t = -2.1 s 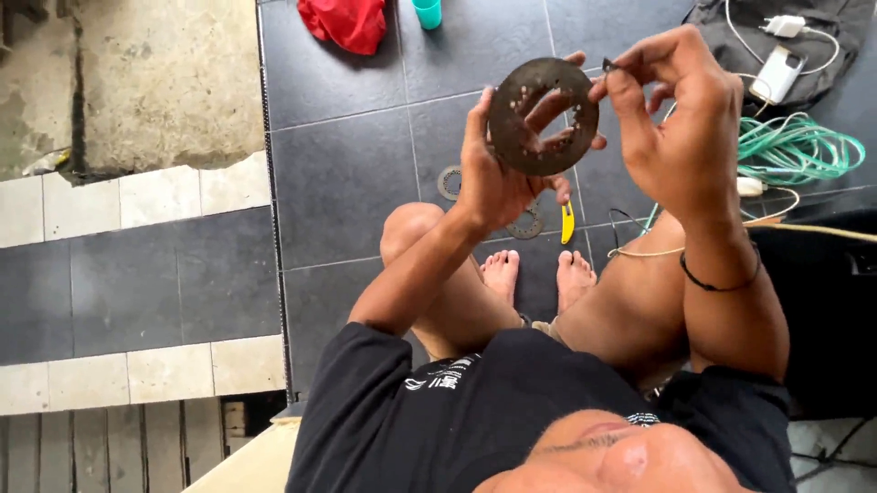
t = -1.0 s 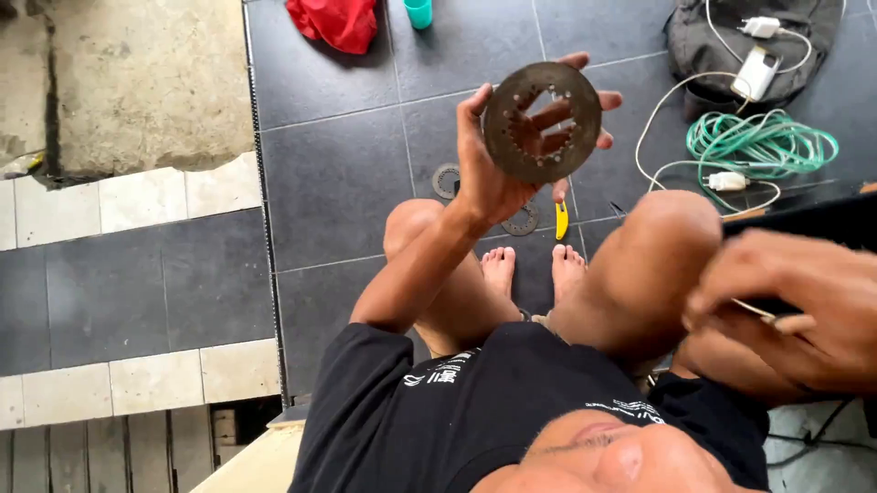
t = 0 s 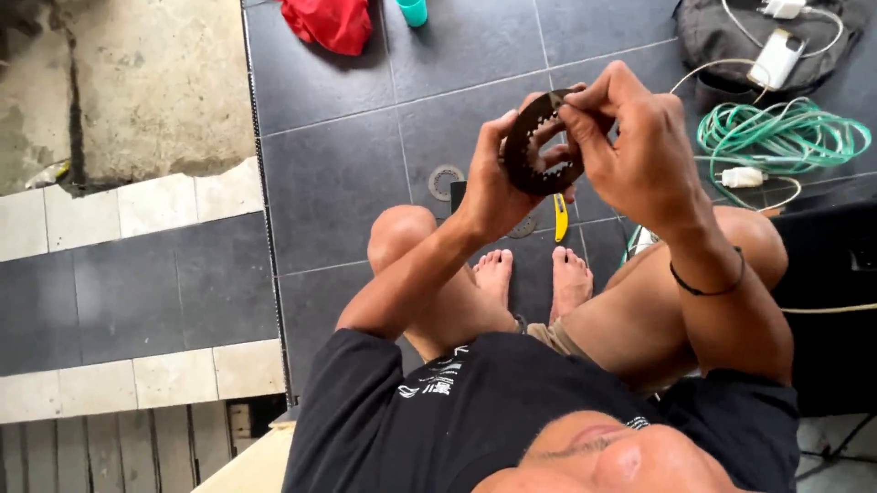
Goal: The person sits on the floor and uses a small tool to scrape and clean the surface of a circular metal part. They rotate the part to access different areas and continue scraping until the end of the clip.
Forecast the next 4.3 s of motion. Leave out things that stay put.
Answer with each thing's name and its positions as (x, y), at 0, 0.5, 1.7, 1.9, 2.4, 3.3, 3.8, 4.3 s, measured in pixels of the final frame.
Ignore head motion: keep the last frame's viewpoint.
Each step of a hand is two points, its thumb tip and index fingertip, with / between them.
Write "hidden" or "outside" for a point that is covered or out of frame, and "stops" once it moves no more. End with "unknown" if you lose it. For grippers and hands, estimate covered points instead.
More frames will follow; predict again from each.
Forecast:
dark metal clutch disc with toothed hole: (544, 142) (546, 146) (530, 147) (529, 148) (527, 151) stops
small metal scraper blade: (556, 100) (562, 103) (553, 103) (551, 104) (546, 108) (535, 114) (533, 115) (526, 137)
left hand: (521, 114)/(580, 92) (522, 112)/(572, 107) (509, 117)/(554, 128) (508, 119)/(561, 122) (507, 123)/(555, 126) (496, 133)/(541, 127) (493, 139)/(541, 121) (490, 141)/(537, 131)
right hand: (562, 109)/(581, 112) (565, 111)/(582, 120) (547, 114)/(566, 126) (550, 120)/(567, 130) (542, 121)/(550, 139) (534, 124)/(548, 137) (534, 132)/(545, 142) (528, 144)/(539, 156)

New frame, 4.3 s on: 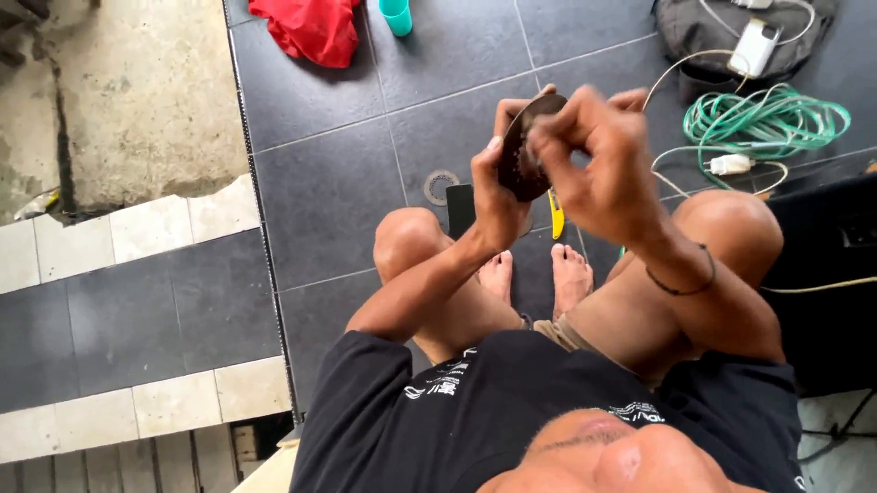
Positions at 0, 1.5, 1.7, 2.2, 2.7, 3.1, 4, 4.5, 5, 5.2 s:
left hand: (496, 137)/(540, 126) (495, 138)/(540, 121) (495, 136)/(540, 118) (496, 139)/(540, 122) (495, 133)/(544, 114) (496, 131)/(551, 110) (503, 133)/(549, 128) (504, 132)/(555, 122) stops

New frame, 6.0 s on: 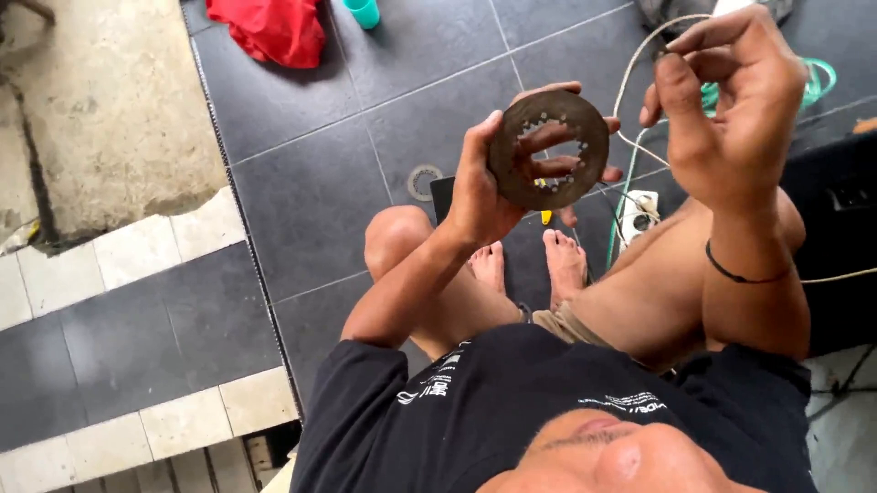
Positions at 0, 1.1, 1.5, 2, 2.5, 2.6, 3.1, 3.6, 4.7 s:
dark metal clutch disc with toothed hole: (548, 151) (662, 99) (651, 81) (660, 70) (656, 74) (647, 81) (700, 52) (661, 60) (542, 71)
small metal scraper blade: (662, 52) (777, 80) (769, 75) (757, 57) (736, 64) (727, 65) (766, 58) (791, 75) (566, 31)
left hand: (509, 109)/(581, 90) (619, 65)/(679, 63) (608, 54)/(652, 43) (624, 21)/(669, 33) (658, 35)/(677, 41) (633, 30)/(665, 61) (648, 80)/(712, 20) (605, 50)/(715, 15) (505, 48)/(567, 19)
right hand: (661, 53)/(680, 55) (787, 77)/(787, 90) (780, 70)/(779, 80) (763, 55)/(771, 39) (738, 66)/(745, 60) (730, 66)/(737, 59) (769, 59)/(772, 59) (791, 72)/(806, 75) (571, 30)/(585, 25)

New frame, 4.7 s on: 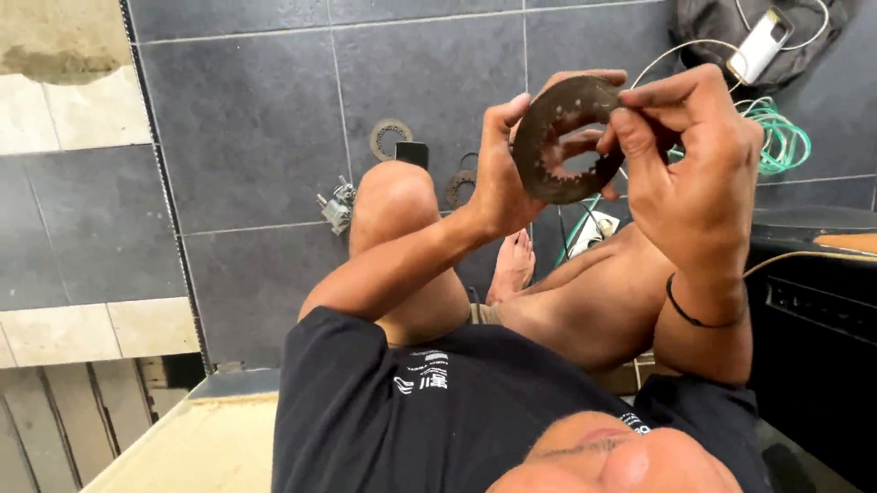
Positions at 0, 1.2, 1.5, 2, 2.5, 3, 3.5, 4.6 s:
dark metal clutch disc with toothed hole: (570, 140) (622, 191) (632, 203) (677, 274) (686, 340) (676, 343) (642, 285) (648, 189)
small metal scraper blade: (615, 103) (663, 149) (659, 176) (717, 241) (754, 331) (754, 317) (732, 284) (704, 151)
left hand: (535, 95)/(621, 82) (615, 146)/(678, 162) (618, 156)/(678, 176) (681, 219)/(739, 261) (711, 288)/(743, 336) (696, 290)/(696, 334) (630, 230)/(715, 251) (658, 147)/(737, 150)
right hand: (622, 105)/(641, 106) (655, 166)/(663, 175) (661, 191)/(666, 200) (713, 255)/(711, 269) (746, 346)/(741, 349) (747, 333)/(750, 340) (758, 308)/(756, 305) (698, 174)/(697, 180)

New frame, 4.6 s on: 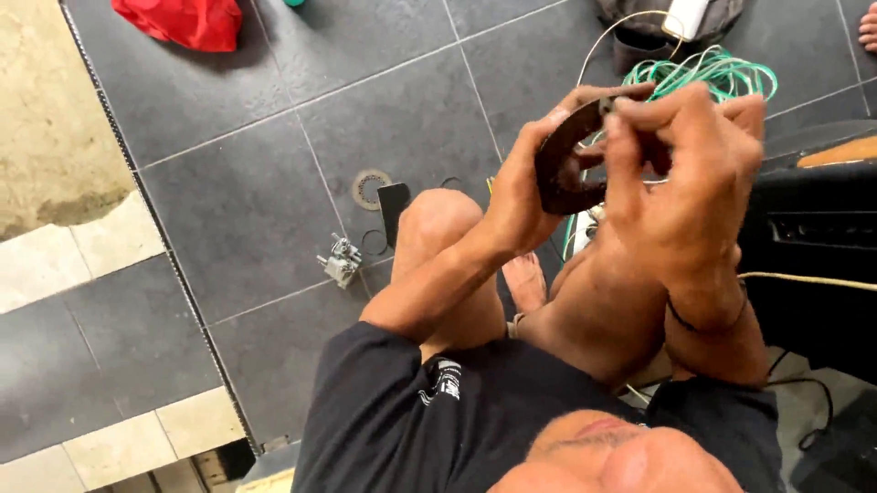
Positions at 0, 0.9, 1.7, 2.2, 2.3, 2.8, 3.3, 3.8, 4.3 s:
dark metal clutch disc with toothed hole: (575, 155) (545, 193) (508, 195) (516, 197) (512, 196) (508, 195) (512, 199) (509, 203) (525, 207)
small metal scraper blade: (606, 107) (579, 151) (547, 161) (558, 159) (521, 187) (520, 176) (517, 176) (528, 173) (546, 174)
left hand: (567, 115)/(640, 98) (518, 151)/(598, 133) (475, 155)/(554, 144) (479, 157)/(557, 150) (478, 155)/(556, 145) (473, 153)/(565, 140) (474, 157)/(571, 145) (462, 160)/(566, 150) (491, 179)/(575, 142)
right hand: (606, 127)/(611, 134) (601, 158)/(598, 165) (545, 185)/(544, 192) (561, 179)/(558, 181) (545, 186)/(543, 192) (537, 185)/(538, 183) (530, 189)/(539, 194) (539, 185)/(549, 194) (559, 183)/(570, 178)

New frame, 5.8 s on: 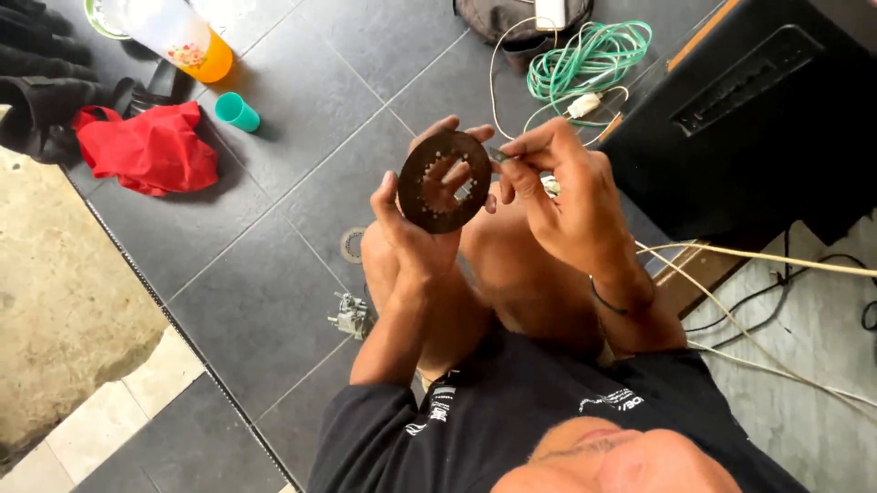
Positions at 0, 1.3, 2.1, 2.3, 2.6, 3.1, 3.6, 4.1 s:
dark metal clutch disc with toothed hole: (444, 182) (505, 145) (432, 131) (431, 140) (425, 152) (399, 184) (383, 195) (396, 194)
small metal scraper blade: (496, 155) (520, 104) (439, 83) (434, 102) (422, 112) (390, 154) (378, 186) (377, 190)
left hand: (390, 173)/(453, 120) (462, 133)/(517, 87) (387, 122)/(444, 72) (380, 132)/(437, 86) (384, 143)/(434, 94) (361, 167)/(404, 130) (351, 179)/(395, 144) (365, 178)/(410, 141)
right hand: (506, 160)/(508, 156) (521, 107)/(528, 105) (449, 88)/(462, 86) (448, 99)/(451, 96) (433, 111)/(444, 109) (397, 159)/(410, 164) (382, 183)/(395, 186) (388, 183)/(400, 189)

